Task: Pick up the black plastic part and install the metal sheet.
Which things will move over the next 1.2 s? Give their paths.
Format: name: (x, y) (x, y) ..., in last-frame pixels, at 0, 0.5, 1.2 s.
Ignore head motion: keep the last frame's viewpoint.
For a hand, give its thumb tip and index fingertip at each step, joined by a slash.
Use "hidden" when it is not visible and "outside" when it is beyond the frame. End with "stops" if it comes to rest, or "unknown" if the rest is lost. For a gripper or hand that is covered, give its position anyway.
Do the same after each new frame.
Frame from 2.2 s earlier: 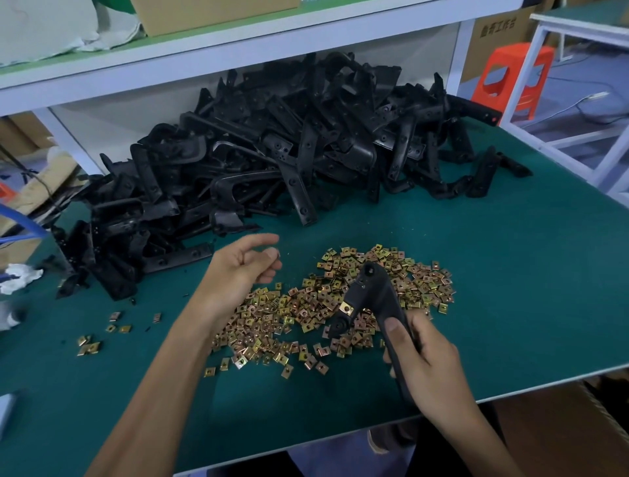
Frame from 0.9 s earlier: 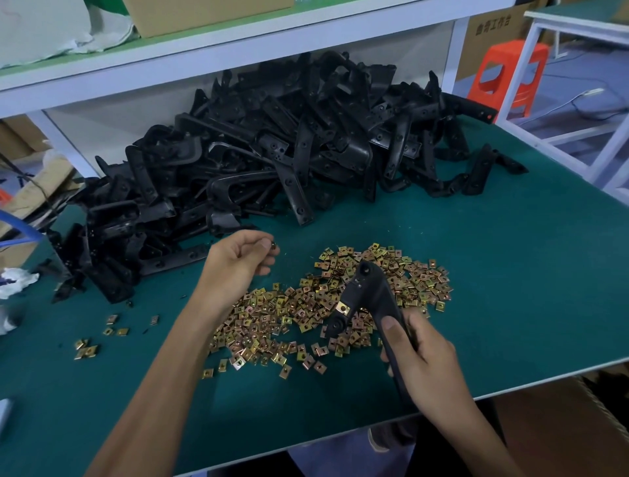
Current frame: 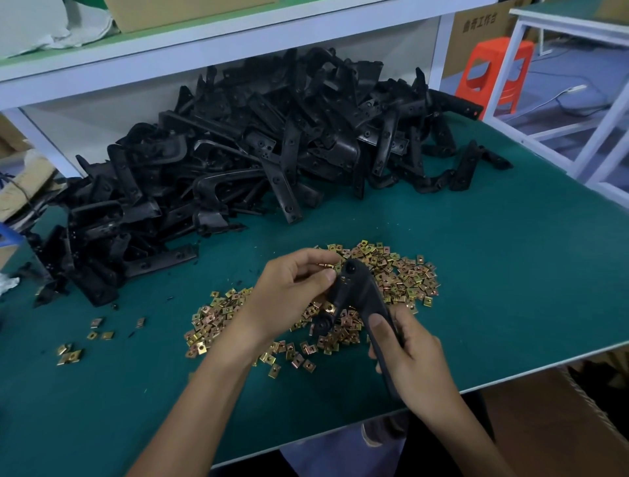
brass metal clip: (329, 268) (329, 266) (337, 279)
left hand: (330, 273)/(339, 261) (326, 273)/(334, 255) (337, 276)/(341, 246)

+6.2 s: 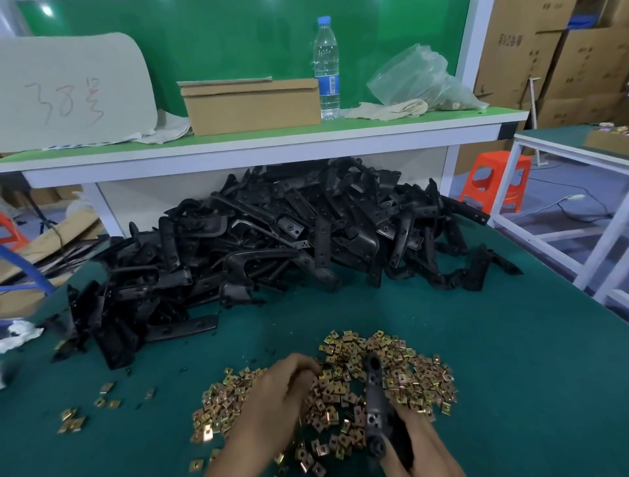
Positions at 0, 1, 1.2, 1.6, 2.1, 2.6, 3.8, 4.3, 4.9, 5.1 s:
brass metal clip: hidden (322, 391) (332, 392) (335, 401) (340, 399) (353, 409) (350, 404) (348, 404) (343, 406) (342, 408)
brass metal clip: hidden hidden hidden hidden hidden hidden hidden (293, 348) (343, 363) (346, 364)

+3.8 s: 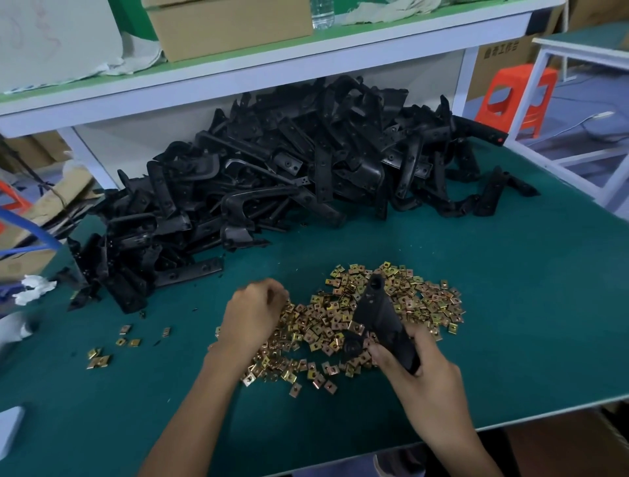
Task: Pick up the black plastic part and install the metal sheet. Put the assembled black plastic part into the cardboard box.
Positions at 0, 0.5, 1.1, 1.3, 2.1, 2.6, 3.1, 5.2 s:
black plastic bracket: (382, 319) (380, 319) (378, 320) (378, 320) (374, 326) (377, 319) (447, 333) hidden
brass metal clip: (357, 328) (355, 328) (350, 330) (350, 332) (346, 335) (345, 325) (409, 324) hidden
brass metal clip: hidden (298, 281) (349, 289) (351, 290) (357, 301) (357, 295) (434, 300) hidden
left hand: (282, 291)/(285, 295) (298, 282)/(303, 282) (341, 289)/(354, 279) (343, 291)/(356, 283) (357, 295)/(362, 267) (357, 286)/(357, 273) (398, 309)/(415, 313) unknown
right hand: (375, 351)/(389, 341) (375, 351)/(388, 342) (374, 354)/(387, 341) (374, 355)/(388, 339) (368, 355)/(379, 335) (374, 350)/(385, 333) (444, 364)/(446, 348) unknown

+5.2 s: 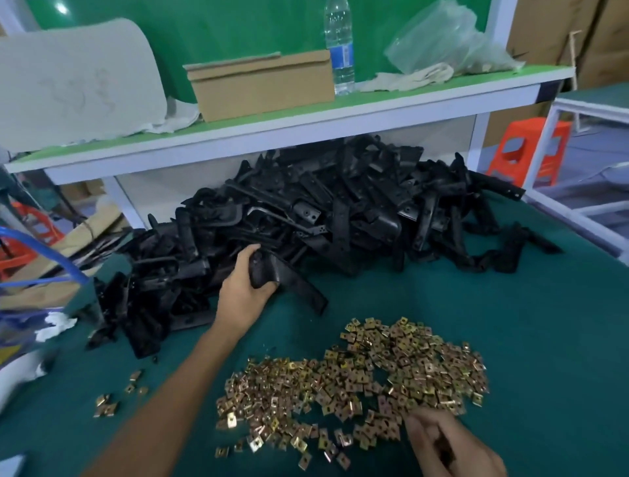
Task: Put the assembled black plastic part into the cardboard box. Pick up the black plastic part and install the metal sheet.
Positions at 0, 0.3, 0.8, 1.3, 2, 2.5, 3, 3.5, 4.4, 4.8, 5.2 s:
black plastic bracket: hidden (336, 397) (382, 414) (349, 424) (343, 435) (346, 441) (348, 437) (351, 422) stops
brass metal clip: hidden hidden hidden (258, 358) (305, 396) (306, 417) (312, 422) (326, 410) (325, 413) stops

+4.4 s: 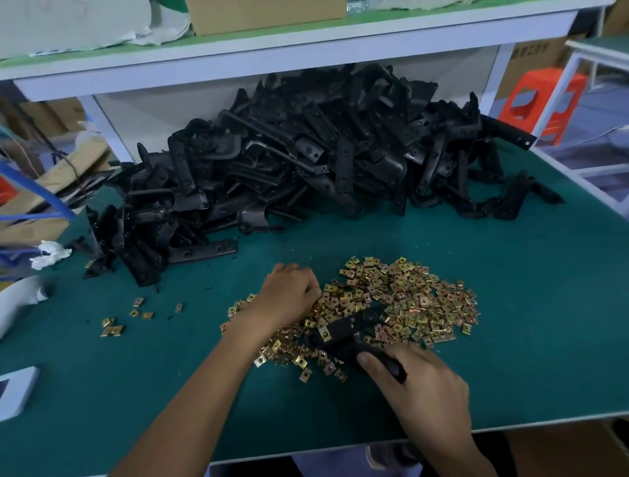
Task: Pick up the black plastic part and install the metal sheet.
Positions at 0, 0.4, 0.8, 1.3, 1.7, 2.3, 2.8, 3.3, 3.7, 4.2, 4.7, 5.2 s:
black plastic bracket: (352, 341) (351, 341) (350, 343) (350, 344) (349, 344) (353, 342) (352, 341) (354, 340) (357, 335) (360, 328) (397, 330) outside
brass metal clip: (325, 334) (324, 335) (323, 335) (323, 335) (323, 336) (323, 338) (324, 336) (325, 335) (325, 333) (339, 318) (372, 309) outside
brass metal clip: hidden (317, 276) (313, 270) (310, 269) (326, 276) (350, 307) (349, 315) (351, 317) (351, 322) (368, 309) (406, 308) outside
left hand: (320, 286)/(317, 292) (310, 265)/(312, 270) (308, 265)/(321, 262) (307, 270)/(314, 259) (322, 276)/(334, 268) (343, 304)/(358, 301) (344, 313)/(354, 305) (347, 316)/(359, 305) (358, 333)/(360, 311) (357, 331)/(356, 306) (389, 334)/(383, 306) (484, 398)/(505, 353)
right hand: (366, 357)/(382, 372) (365, 357)/(382, 372) (365, 356)/(384, 374) (366, 354)/(387, 374) (367, 355)/(385, 373) (367, 355)/(382, 368) (368, 353)/(384, 369) (368, 351)/(384, 367) (368, 352)/(384, 366) (380, 347)/(390, 365) (389, 368)/(404, 338) outside

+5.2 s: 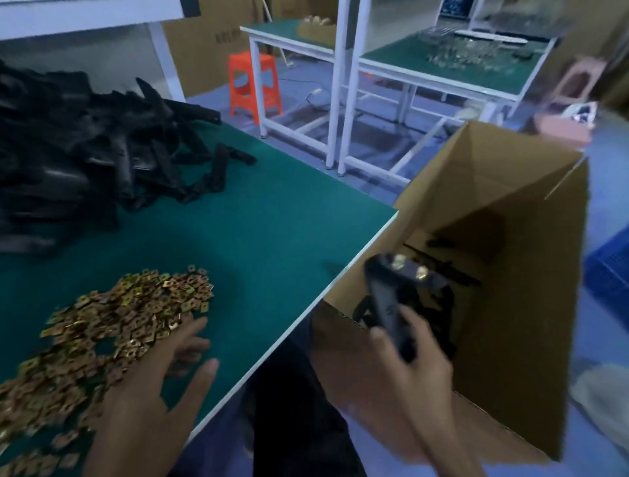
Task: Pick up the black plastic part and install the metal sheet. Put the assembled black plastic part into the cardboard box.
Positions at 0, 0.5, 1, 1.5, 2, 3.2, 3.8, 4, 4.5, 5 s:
black plastic bracket: outside outside outside outside outside (70, 378) (61, 382) (60, 383) (51, 394) (47, 402)
left hand: (207, 368)/(203, 320) (70, 387)/(74, 370) outside outside outside outside outside outside outside outside
right hand: (375, 330)/(390, 304) (279, 299)/(282, 280) (146, 375)/(122, 373) (147, 387)/(125, 380) (102, 406)/(89, 351) (104, 396)/(121, 374) (88, 422)/(109, 380) (85, 424)/(110, 384) (77, 436)/(97, 378) (77, 437)/(96, 380)

